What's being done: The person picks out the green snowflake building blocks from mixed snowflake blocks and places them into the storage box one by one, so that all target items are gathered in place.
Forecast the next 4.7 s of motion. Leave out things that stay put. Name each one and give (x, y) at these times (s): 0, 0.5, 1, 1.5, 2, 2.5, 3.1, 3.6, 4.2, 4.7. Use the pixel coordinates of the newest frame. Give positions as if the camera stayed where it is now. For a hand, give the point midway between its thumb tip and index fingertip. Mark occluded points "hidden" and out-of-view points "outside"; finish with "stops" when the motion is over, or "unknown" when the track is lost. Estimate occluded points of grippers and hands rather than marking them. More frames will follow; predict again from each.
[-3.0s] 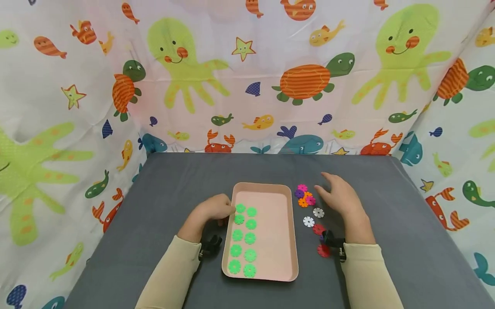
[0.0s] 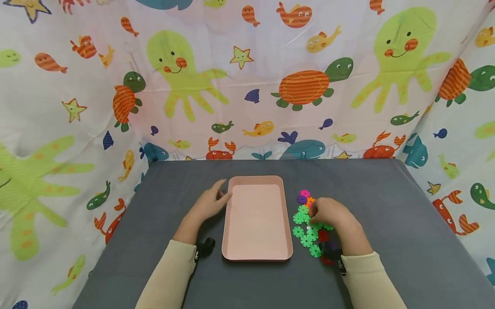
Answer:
green snowflake block: hidden hidden (308, 217) (272, 207) (238, 249) (233, 256) stops
green snowflake block: (303, 210) (303, 210) (303, 210) (303, 210) (303, 210) (303, 210) (301, 210) (300, 205) (244, 226) (234, 241)
right hand: (312, 220) (309, 222) (308, 215) (273, 203) (240, 245) (238, 249) (300, 206) (301, 203) (247, 225) (237, 240)

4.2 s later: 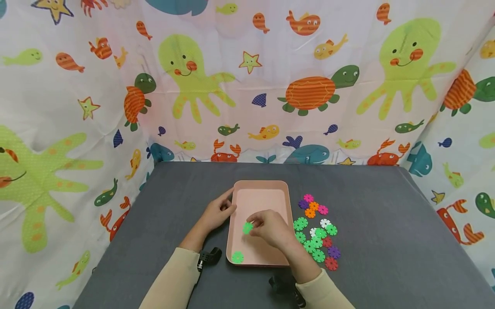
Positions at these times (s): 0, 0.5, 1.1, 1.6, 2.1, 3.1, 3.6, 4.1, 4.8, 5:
green snowflake block: (248, 227) (238, 242) stops
green snowflake block: (299, 225) (299, 225) (298, 225) (298, 224) (299, 219) (242, 227) stops
green snowflake block: (303, 222) (303, 222) (303, 222) (303, 222) (303, 222) (303, 222) (303, 222) (303, 220) (302, 218) (301, 208)
right hand: (251, 226) (241, 241) (257, 219) (298, 220) (302, 218) (244, 225) (244, 222) (291, 208) (304, 215) (300, 202)

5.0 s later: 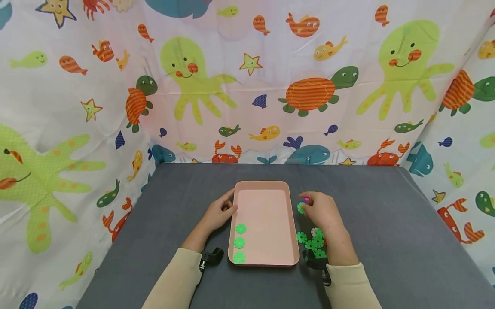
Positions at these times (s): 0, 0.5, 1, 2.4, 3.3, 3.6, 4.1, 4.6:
green snowflake block: (302, 208) (252, 201) (240, 216) stops
green snowflake block: (332, 230) (332, 230) (332, 230) (330, 228) (271, 184) (252, 194) (242, 206) (242, 207)
right hand: (300, 202) (253, 199) (242, 214) (331, 225) (272, 184) (253, 193) (242, 205) (255, 196)

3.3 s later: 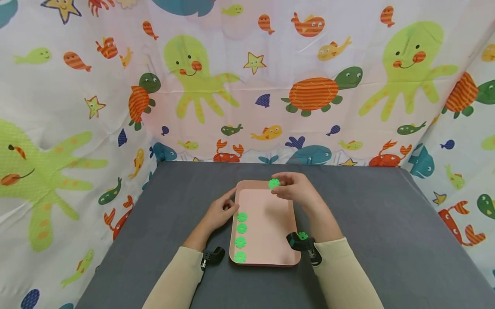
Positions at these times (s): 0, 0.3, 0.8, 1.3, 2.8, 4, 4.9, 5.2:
green snowflake block: (274, 184) (254, 193) (243, 206) stops
green snowflake block: (323, 233) (323, 233) (323, 233) (323, 233) (277, 232) (258, 257) stops
green snowflake block: (303, 236) hidden hidden hidden hidden (302, 236) (268, 229) (260, 240)
right hand: (274, 183) (255, 193) (243, 204) (258, 196) (279, 231) (304, 232) (273, 227) (262, 237)

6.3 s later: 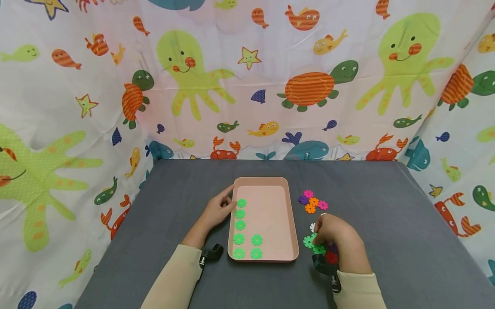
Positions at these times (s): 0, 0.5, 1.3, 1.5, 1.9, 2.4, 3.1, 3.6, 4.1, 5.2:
green snowflake block: (316, 238) (318, 239) (283, 213) (261, 225) stops
green snowflake block: (309, 242) (309, 242) (309, 242) (309, 242) (309, 242) (309, 242) (306, 239) (307, 237) (283, 203) (257, 213)
right hand: (316, 237) (318, 239) (284, 212) (266, 221) (261, 223) (282, 207) (308, 237) (308, 237) (282, 200) (262, 205)

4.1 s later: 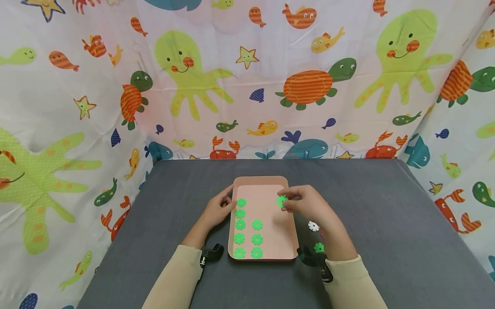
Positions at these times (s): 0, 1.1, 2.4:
green snowflake block: (282, 202) (256, 212) (256, 212)
right hand: (281, 199) (261, 204) unknown

